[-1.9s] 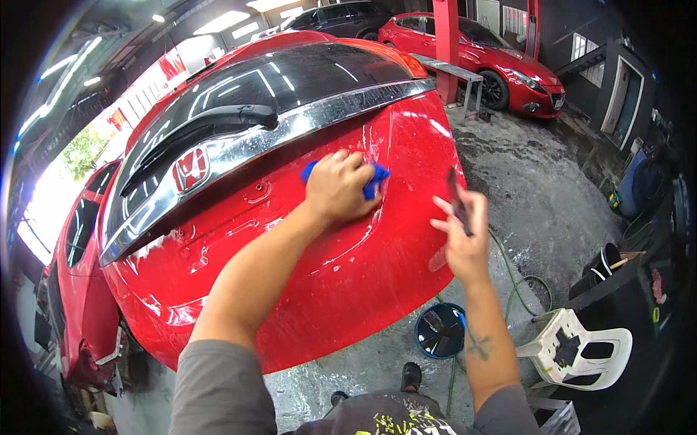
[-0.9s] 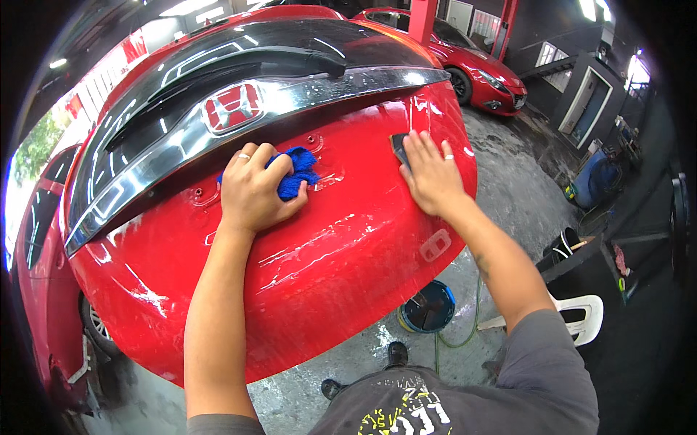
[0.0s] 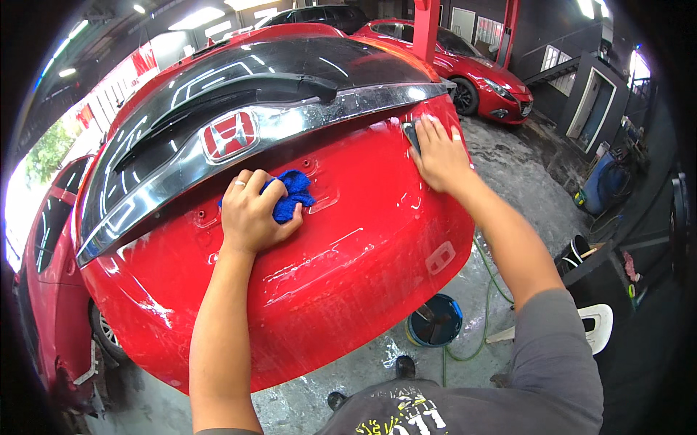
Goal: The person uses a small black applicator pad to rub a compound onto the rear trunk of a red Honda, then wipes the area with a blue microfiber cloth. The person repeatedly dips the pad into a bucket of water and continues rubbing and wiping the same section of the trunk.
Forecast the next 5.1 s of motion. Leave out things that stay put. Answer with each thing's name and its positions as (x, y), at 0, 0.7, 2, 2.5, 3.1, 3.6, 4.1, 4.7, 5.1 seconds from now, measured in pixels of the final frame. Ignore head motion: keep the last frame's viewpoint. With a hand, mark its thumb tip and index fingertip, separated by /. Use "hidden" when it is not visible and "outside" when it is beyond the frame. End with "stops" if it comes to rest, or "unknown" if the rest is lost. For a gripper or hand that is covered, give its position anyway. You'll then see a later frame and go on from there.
small black applicator pad: (414, 136) (400, 129) (351, 220) (332, 183) (380, 142) (356, 149) (397, 133) (395, 147) (315, 274)
right hand: (414, 150)/(422, 122) (402, 145)/(405, 119) (349, 232)/(351, 194) (338, 205)/(337, 167) (377, 164)/(387, 132) (360, 166)/(360, 134) (400, 151)/(405, 119) (397, 162)/(402, 135) (330, 299)/(316, 259)

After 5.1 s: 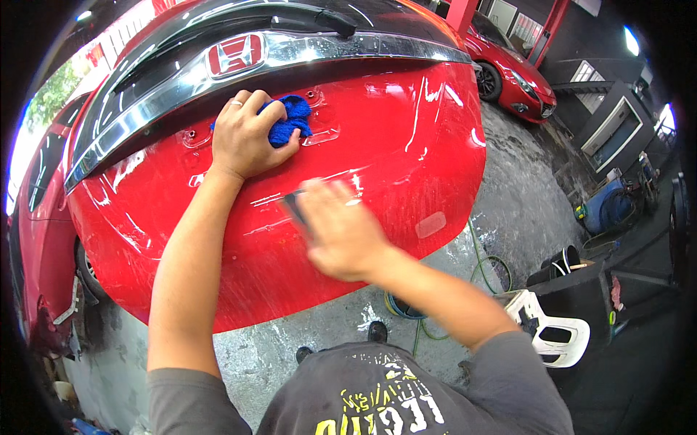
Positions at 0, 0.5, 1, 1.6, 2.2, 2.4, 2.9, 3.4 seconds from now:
blue microfiber cloth: (281, 120) (283, 121) (246, 136) (188, 157) (185, 160) stops
small black applicator pad: (302, 211) (409, 165) (373, 184) (281, 200) (292, 167) (350, 149) (340, 112) (374, 94)
left hand: (291, 130)/(278, 117) (292, 130)/(279, 118) (252, 153)/(240, 131) (199, 165)/(182, 156) (194, 168)/(178, 162) stops
right hand: (313, 242)/(305, 195) (419, 189)/(410, 151) (385, 207)/(377, 171) (283, 228)/(282, 188) (291, 198)/(299, 155) (360, 173)/(356, 136) (334, 139)/(346, 104) (383, 100)/(378, 92)

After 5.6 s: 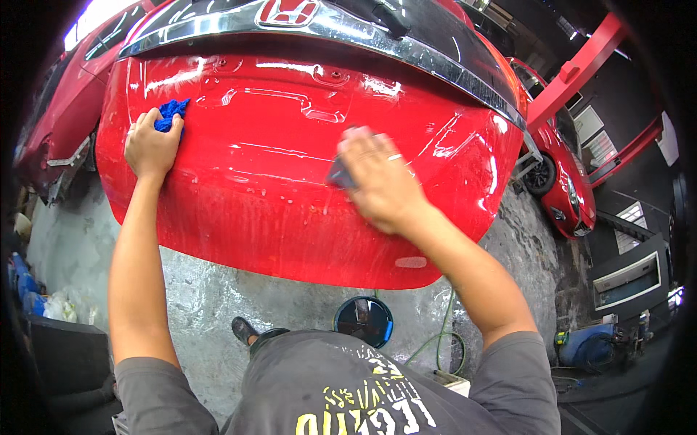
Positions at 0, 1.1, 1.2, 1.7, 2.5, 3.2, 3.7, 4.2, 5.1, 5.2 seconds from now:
blue microfiber cloth: (168, 115) (170, 117) (173, 115) (171, 117) (173, 115) (175, 116) (136, 101) stops
small black applicator pad: (344, 173) (444, 138) (447, 137) (460, 146) (386, 198) (401, 183) (315, 154) (311, 145) (257, 128) (260, 127)
left hand: (176, 115)/(157, 120) (175, 118)/(158, 126) (178, 117)/(162, 125) (177, 117)/(161, 126) (178, 114)/(162, 124) (181, 118)/(164, 125) (143, 104)/(131, 104) stops
right hand: (366, 176)/(366, 136) (435, 150)/(434, 116) (435, 151)/(436, 118) (455, 161)/(448, 125) (381, 219)/(385, 178) (393, 200)/(395, 157) (294, 171)/(300, 128) (311, 160)/(298, 115) (273, 146)/(250, 103) (279, 146)/(252, 104)

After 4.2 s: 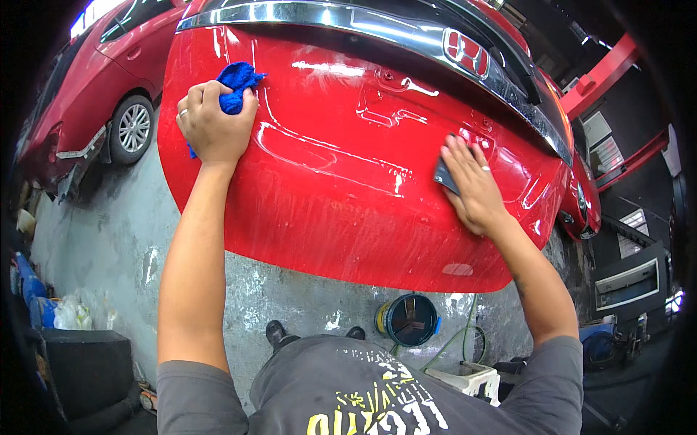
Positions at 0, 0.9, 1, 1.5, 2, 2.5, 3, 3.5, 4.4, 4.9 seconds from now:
blue microfiber cloth: (232, 89) (226, 88) (225, 89) (226, 91) (226, 91) (222, 92) (217, 93) (207, 91) (376, 155) (483, 186)
small black applicator pad: (448, 174) (397, 149) (399, 148) (396, 161) (364, 168) (259, 165) (462, 226) (414, 212) (502, 271) (527, 254)
left hand: (244, 93)/(224, 93) (238, 90)/(218, 91) (237, 90)/(216, 91) (241, 90)/(218, 91) (239, 92)/(219, 93) (234, 93)/(215, 92) (229, 97)/(208, 98) (220, 93)/(200, 95) (390, 166)/(376, 160) (507, 211)/(507, 202)
right hand: (443, 186)/(439, 145) (409, 168)/(395, 123) (415, 169)/(396, 125) (401, 180)/(380, 138) (370, 184)/(357, 140) (276, 177)/(275, 140) (459, 225)/(467, 201) (418, 216)/(431, 188) (506, 275)/(499, 261) (531, 260)/(539, 251)

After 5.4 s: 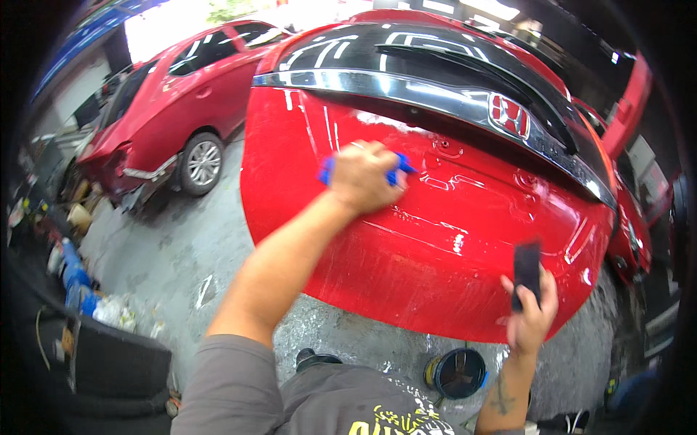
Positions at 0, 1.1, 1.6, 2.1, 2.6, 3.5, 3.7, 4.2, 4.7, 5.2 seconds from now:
blue microfiber cloth: (368, 170) (319, 102) (316, 103) (316, 102) (333, 130) (325, 120) (345, 63) (358, 58) stops
small black applicator pad: (526, 276) (433, 149) (420, 164) (396, 131) (502, 272) (412, 156) (388, 159) (326, 126) (337, 123) (329, 120)
left hand: (398, 172)/(386, 167) (335, 101)/(317, 100) (331, 103)/(313, 103) (331, 103)/(315, 102) (371, 140)/(372, 130) (341, 128)/(330, 121) (356, 68)/(342, 60) (360, 63)/(353, 53) stops
right hand: (520, 284)/(532, 266) (402, 174)/(426, 150) (396, 188)/(415, 159) (368, 154)/(388, 127) (516, 280)/(517, 266) (418, 167)/(422, 153) (392, 169)/(403, 138) (321, 131)/(347, 114) (328, 127)/(358, 113) (317, 129)/(335, 112)

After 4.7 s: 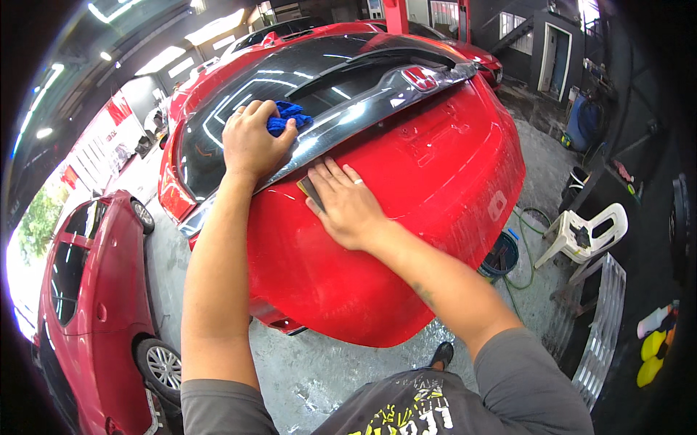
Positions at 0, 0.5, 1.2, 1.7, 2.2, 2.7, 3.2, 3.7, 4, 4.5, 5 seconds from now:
small black applicator pad: (313, 191) (306, 195) (339, 187) (359, 170) (348, 206) (329, 212) (298, 201) (398, 234) (364, 235) (344, 226) (374, 224)
left hand: (291, 123)/(273, 119) (289, 124)/(271, 121) (286, 125)/(270, 122) (286, 124)/(271, 120) (291, 124)/(274, 119) (292, 123)/(275, 118) (290, 122)/(274, 117) (286, 122)/(269, 116) (282, 124)/(265, 119) (280, 125)/(265, 120) (276, 124)/(261, 120)
right hand: (314, 200)/(318, 169) (308, 211)/(300, 185) (341, 189)/(339, 161) (355, 180)/(352, 155) (343, 227)/(334, 196) (316, 231)/(306, 200) (301, 219)/(292, 187) (398, 248)/(386, 218) (373, 255)/(363, 223) (348, 242)/(344, 207) (375, 231)/(379, 200)

